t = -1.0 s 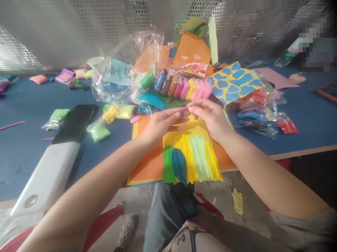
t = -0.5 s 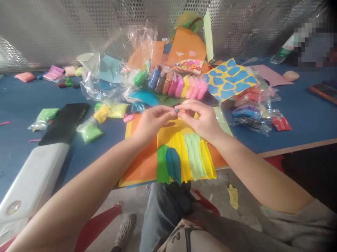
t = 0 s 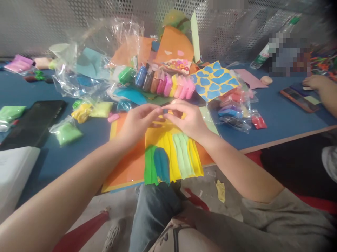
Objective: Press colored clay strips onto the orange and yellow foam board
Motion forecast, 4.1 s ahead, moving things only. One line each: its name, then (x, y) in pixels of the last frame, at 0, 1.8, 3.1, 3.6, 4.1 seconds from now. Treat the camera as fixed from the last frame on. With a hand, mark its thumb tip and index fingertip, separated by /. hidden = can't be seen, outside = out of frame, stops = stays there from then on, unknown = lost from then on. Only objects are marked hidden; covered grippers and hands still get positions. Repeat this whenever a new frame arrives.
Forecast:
left hand: (162, 109)/(164, 110) (174, 143)/(174, 101) (173, 149)/(178, 107) (174, 150)/(180, 111) (170, 144)/(178, 112)
right hand: (164, 116)/(161, 112) (166, 83)/(138, 97) (177, 89)/(149, 94) (184, 89)/(158, 93) (172, 97)/(156, 101)

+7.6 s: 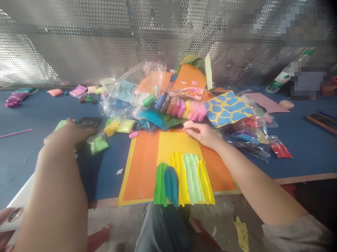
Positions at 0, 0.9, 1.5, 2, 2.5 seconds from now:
left hand: (98, 125)/(73, 122) (174, 133)/(179, 134) (181, 137)/(180, 135) stops
right hand: (186, 132)/(183, 132) (183, 135)/(184, 134) (180, 141)/(178, 134) stops

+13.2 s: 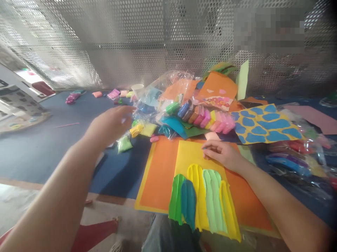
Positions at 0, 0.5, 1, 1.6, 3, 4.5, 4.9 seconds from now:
left hand: (130, 117)/(134, 111) (167, 147)/(171, 152) (166, 147)/(171, 152) (198, 147)/(205, 140) unknown
right hand: (203, 152)/(202, 150) (204, 151)/(203, 151) (204, 151)/(203, 150) (206, 152)/(205, 145) (205, 145)/(207, 143) (205, 147)/(200, 144) (207, 146)/(202, 144)

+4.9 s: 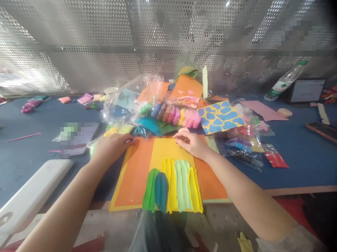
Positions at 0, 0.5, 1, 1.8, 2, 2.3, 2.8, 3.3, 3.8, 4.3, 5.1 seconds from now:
yellow sheet with colored clay strips: (172, 173) (172, 173) (172, 173) (178, 172) (183, 169) stops
packet of dark green clay: (146, 109) (146, 109) (146, 109) (146, 109) (146, 109) (148, 106) (150, 101) (175, 140) (177, 133) (175, 138) (175, 139)
left hand: (134, 141)/(132, 141) (131, 139)/(130, 137) (151, 137)/(154, 136) (154, 149)/(160, 150) (156, 148)/(161, 148) (150, 106)/(152, 107) (149, 107)/(149, 104) (176, 139)/(177, 133) (183, 144)/(178, 124) (181, 142)/(180, 128) (178, 144)/(182, 130)
right hand: (177, 142)/(173, 141) (177, 142)/(174, 143) (182, 141)/(177, 140) (182, 141)/(177, 141) (182, 141)/(178, 140) (182, 141)/(178, 141) (182, 141)/(177, 142) (185, 130)/(184, 136) (181, 131)/(183, 138) (181, 134)/(183, 140) (181, 137)/(184, 144)

